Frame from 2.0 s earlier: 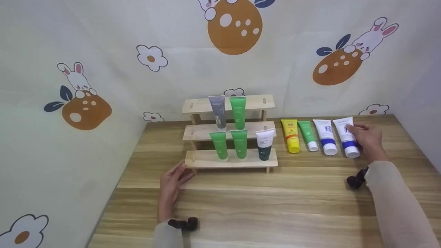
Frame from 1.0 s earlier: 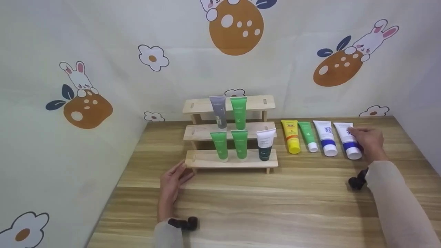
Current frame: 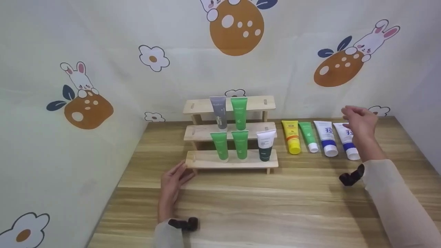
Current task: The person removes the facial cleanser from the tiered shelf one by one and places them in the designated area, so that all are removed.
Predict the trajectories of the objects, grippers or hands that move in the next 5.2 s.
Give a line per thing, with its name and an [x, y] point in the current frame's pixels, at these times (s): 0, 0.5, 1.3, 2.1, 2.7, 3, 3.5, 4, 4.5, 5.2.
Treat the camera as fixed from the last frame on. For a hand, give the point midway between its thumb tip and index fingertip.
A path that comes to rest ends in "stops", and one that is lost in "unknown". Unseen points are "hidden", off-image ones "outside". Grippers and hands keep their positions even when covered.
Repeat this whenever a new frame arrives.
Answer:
green tube with white cap: [240, 113] [240, 113] [240, 113] [240, 113] [241, 113] [246, 112] [262, 108] [284, 103] [311, 106] [344, 111]
right hand: [341, 108] [308, 101] [263, 104] [242, 105] [240, 106] [244, 104] [262, 97] [287, 92] [315, 94] [347, 99]

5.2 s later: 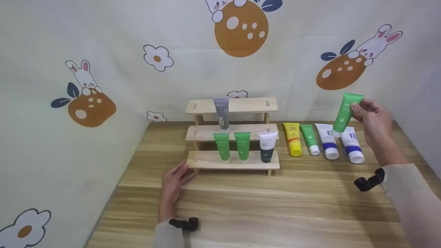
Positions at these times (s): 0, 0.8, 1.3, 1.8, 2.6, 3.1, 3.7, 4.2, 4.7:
green tube with white cap: [346, 114] [371, 127] [371, 138] [370, 142] stops
right hand: [350, 102] [371, 112] [372, 122] [371, 127] [371, 130] [358, 115] [323, 100] [298, 96] [281, 96]

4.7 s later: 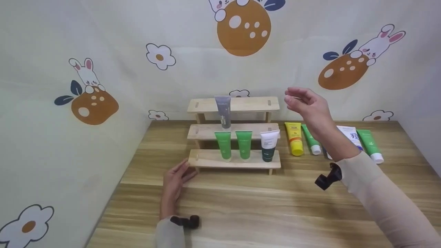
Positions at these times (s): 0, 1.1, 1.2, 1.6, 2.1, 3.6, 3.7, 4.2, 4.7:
gray tube with white cap: [224, 112] [224, 112] [224, 112] [224, 112] [224, 112] [271, 94] [276, 94] [300, 105] [302, 136]
right hand: [283, 96] [240, 104] [236, 104] [229, 102] [224, 106] [270, 83] [275, 83] [302, 92] [303, 120]

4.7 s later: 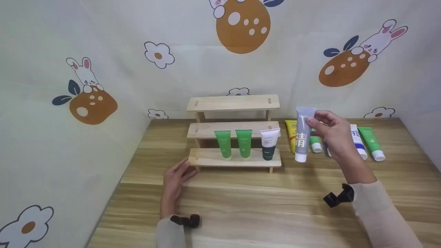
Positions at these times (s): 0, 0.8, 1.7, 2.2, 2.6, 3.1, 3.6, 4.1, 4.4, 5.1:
gray tube with white cap: [303, 134] [302, 157] [303, 169] [302, 171] [303, 172] stops
right hand: [304, 118] [300, 142] [299, 154] [300, 157] [299, 158] [301, 159] [303, 153] [294, 143] [288, 141] [272, 137]

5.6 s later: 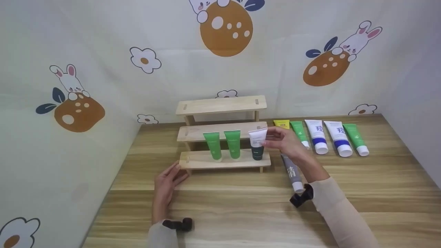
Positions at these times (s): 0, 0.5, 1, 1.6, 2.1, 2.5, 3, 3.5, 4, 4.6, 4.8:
white and dark green tube: [257, 144] [257, 143] [271, 140] [300, 146] [308, 154] [307, 163] [310, 168] stops
right hand: [258, 140] [258, 140] [271, 134] [301, 138] [308, 146] [307, 155] [308, 162] [308, 161] [311, 159] [301, 147] [294, 145]

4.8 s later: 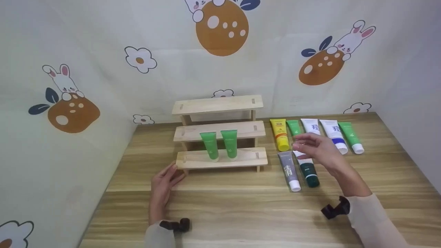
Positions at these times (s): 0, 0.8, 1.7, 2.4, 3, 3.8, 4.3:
green tube with white cap: [230, 144] [230, 144] [230, 144] [230, 144] [233, 141] [275, 145] [298, 153]
right hand: [290, 143] [250, 135] [232, 135] [229, 144] [231, 139] [274, 140] [296, 146]

